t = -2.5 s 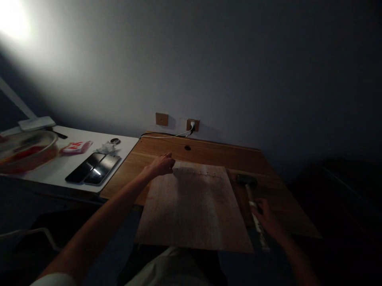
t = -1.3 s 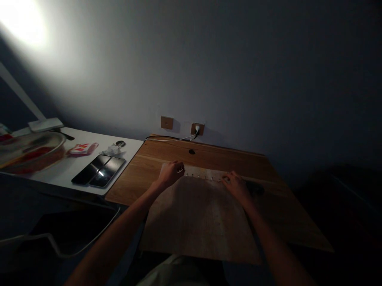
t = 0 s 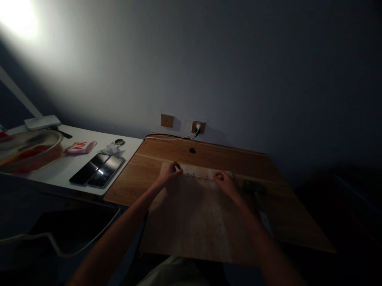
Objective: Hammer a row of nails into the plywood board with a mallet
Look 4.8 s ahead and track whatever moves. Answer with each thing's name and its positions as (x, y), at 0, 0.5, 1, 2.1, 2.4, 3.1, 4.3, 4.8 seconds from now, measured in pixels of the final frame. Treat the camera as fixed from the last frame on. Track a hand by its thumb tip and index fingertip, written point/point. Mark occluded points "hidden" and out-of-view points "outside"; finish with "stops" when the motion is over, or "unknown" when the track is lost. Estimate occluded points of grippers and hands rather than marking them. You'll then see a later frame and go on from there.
bunch of small nails: (200, 177) (200, 177) (200, 177) hidden hidden (185, 169) (190, 180) hidden
right hand: (214, 175)/(216, 177) (214, 173)/(216, 174) (215, 171)/(216, 176) (202, 174)/(204, 176) (200, 175)/(201, 176) (193, 174)/(194, 176) (185, 168)/(182, 170) (212, 178)/(209, 175)

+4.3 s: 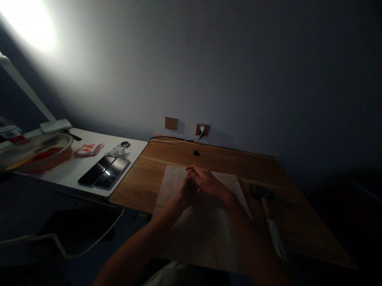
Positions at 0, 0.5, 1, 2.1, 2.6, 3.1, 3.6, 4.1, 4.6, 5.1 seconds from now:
bunch of small nails: (193, 184) hidden hidden (186, 175) (201, 182) hidden hidden hidden hidden hidden
left hand: (194, 174)/(198, 177) (203, 186)/(201, 191) (208, 193)/(206, 195) (189, 171)/(187, 173) (200, 175)/(202, 176) unknown
right hand: (188, 171)/(185, 173) (216, 182)/(213, 179) (229, 218)/(224, 213) (191, 191)/(187, 191) (208, 180)/(204, 180) (225, 183)/(222, 180) (254, 210)/(250, 207) (261, 225)/(256, 221) (262, 226)/(256, 223) (265, 222)/(269, 213)

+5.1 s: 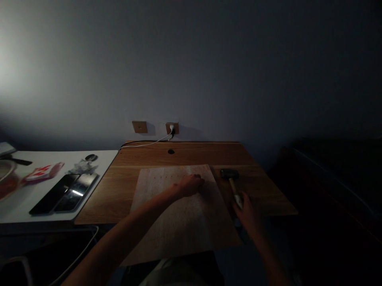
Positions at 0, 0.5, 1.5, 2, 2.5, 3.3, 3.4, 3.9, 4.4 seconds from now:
plywood board: (177, 207) (177, 207) (177, 207) (177, 207) (177, 207) (164, 203) (158, 202) (136, 195) (135, 195)
black-headed mallet: (236, 194) (236, 194) (231, 195) (217, 195) (214, 196) (198, 194) (191, 193) (166, 187) (166, 188)
left hand: (197, 186)/(199, 190) (193, 186)/(197, 190) (178, 190)/(183, 190) (172, 198)/(179, 191) (152, 200)/(156, 194) (146, 203)/(147, 190) (140, 201)/(140, 188) (117, 190)/(116, 182) (113, 188)/(107, 186)
right hand: (234, 200)/(237, 191) (235, 199)/(237, 192) (231, 199)/(234, 191) (218, 200)/(217, 192) (213, 202)/(215, 191) (197, 200)/(198, 189) (190, 198)/(192, 187) (166, 197)/(168, 185) (169, 202)/(169, 189)

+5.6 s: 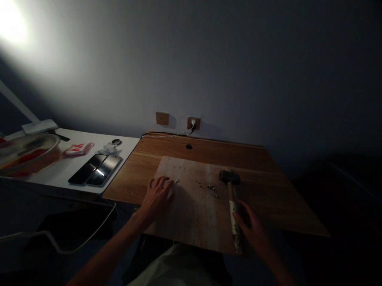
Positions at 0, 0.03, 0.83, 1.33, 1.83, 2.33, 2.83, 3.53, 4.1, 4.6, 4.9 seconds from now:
left hand: (171, 193)/(174, 182) (171, 194)/(174, 183) (173, 189)/(180, 187) (167, 183)/(174, 179) (169, 191)/(178, 187) (170, 191)/(172, 192) (199, 177)/(202, 177) (213, 176)/(217, 175) stops
right hand: (236, 211)/(237, 202) (236, 211)/(236, 202) (235, 212)/(236, 202) (233, 211)/(235, 201) (231, 210)/(236, 201) (228, 199)/(230, 201) (233, 199)/(232, 203) (230, 200)/(232, 202) (230, 200)/(231, 200) (230, 199)/(231, 199) (235, 195)/(236, 198)

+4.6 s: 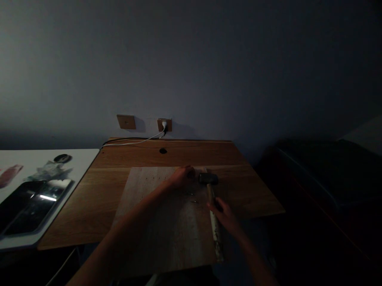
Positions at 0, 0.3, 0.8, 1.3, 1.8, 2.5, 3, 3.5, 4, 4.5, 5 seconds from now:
black-headed mallet: (212, 205) (217, 202) (216, 198) (210, 200) (208, 200) (212, 198) stops
right hand: (208, 203)/(210, 200) (212, 198)/(214, 199) (212, 197)/(213, 196) (205, 201)/(206, 198) (204, 199)/(204, 203) (206, 198)/(209, 191) (206, 191)/(205, 188) (203, 187)/(204, 184) stops

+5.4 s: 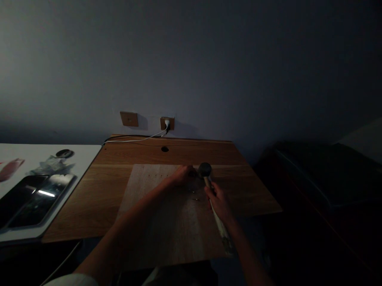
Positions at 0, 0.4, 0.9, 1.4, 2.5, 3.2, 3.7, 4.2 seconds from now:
black-headed mallet: (213, 195) (210, 195) (211, 200) (210, 201) (210, 200) (210, 200) (211, 196) (203, 193)
left hand: (192, 178)/(195, 176) (192, 178)/(195, 177) (193, 178)/(195, 174) (177, 188)/(179, 183) (186, 174)/(190, 175) (184, 176)/(189, 175) stops
right hand: (205, 186)/(204, 183) (204, 187)/(203, 185) (205, 190)/(204, 188) (205, 191)/(206, 188) (205, 191)/(206, 189) (205, 191)/(205, 189) (204, 187)/(204, 189) (197, 185)/(196, 184)

